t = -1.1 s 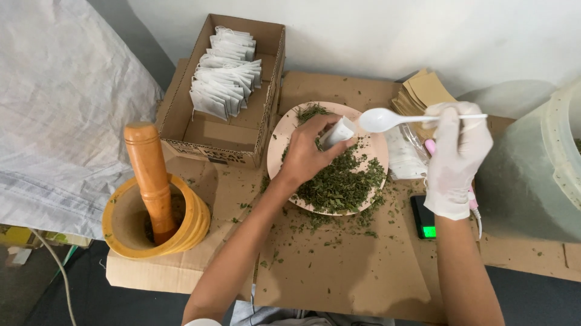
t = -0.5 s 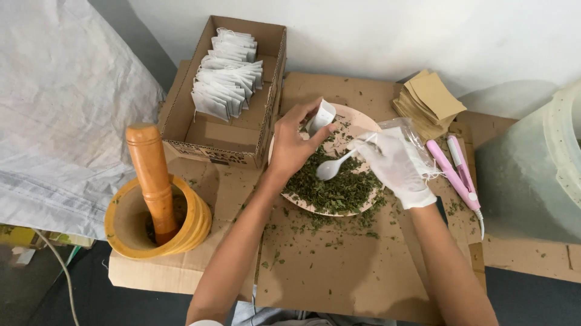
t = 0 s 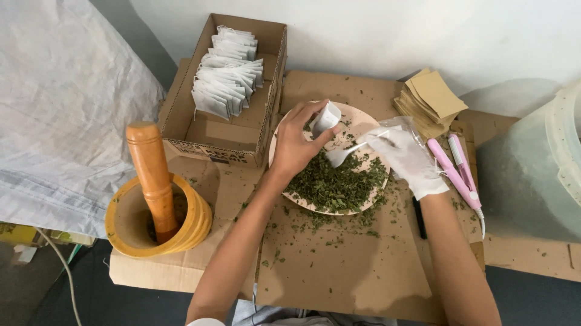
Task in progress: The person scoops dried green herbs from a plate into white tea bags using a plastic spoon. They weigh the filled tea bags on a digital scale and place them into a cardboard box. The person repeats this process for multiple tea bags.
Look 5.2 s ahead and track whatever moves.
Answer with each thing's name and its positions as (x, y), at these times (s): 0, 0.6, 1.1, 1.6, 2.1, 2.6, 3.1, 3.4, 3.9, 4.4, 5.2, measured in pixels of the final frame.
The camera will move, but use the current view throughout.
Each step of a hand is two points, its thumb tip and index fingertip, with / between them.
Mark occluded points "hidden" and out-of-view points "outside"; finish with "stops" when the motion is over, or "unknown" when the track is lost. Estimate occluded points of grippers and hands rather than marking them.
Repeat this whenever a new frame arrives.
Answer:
white plastic spoon: (354, 149) (392, 128) (406, 122) (396, 132) (362, 147) (363, 170) stops
white tea bag: (325, 120) (331, 128) (345, 142) (347, 144) (332, 126) (333, 128) (343, 135) (357, 136) (357, 148) (361, 141) (360, 156)
left hand: (337, 127)/(325, 99) (341, 135)/(334, 108) (357, 154)/(352, 124) (355, 156)/(352, 126) (343, 135)/(333, 106) (345, 133)/(330, 119) (332, 127)/(348, 115) (342, 127)/(350, 132) (355, 139)/(357, 142) (361, 151)/(362, 136) (364, 158)/(366, 155)
right hand: (367, 140)/(361, 141) (411, 116)/(396, 123) (433, 111)/(419, 118) (412, 123)/(398, 126) (376, 142)/(373, 141) (331, 168)/(341, 140) (343, 146)/(346, 136) (357, 135)/(361, 127) (368, 130)/(372, 125) (375, 124)/(381, 116) (370, 144)/(369, 141)

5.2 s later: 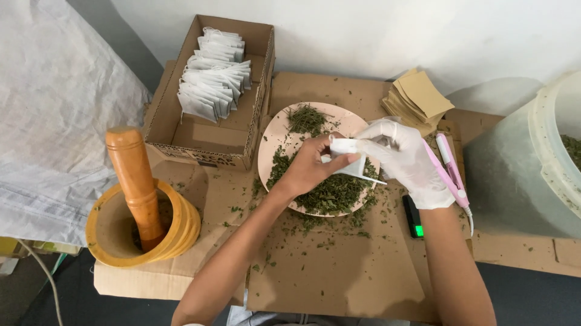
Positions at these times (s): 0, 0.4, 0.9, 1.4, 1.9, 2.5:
white tea bag: (349, 157) (351, 153) (358, 148) (377, 160) (438, 202) (439, 206)
left hand: (352, 158)/(354, 155) (352, 153)/(356, 148) (354, 158)/(355, 148) (363, 161)/(367, 159) (422, 191)/(424, 192) (426, 186)/(422, 187)
right hand: (358, 144)/(357, 142) (368, 141)/(368, 137) (374, 137)/(375, 130) (397, 155)/(398, 149) (457, 204)/(464, 199) (468, 209)/(467, 208)

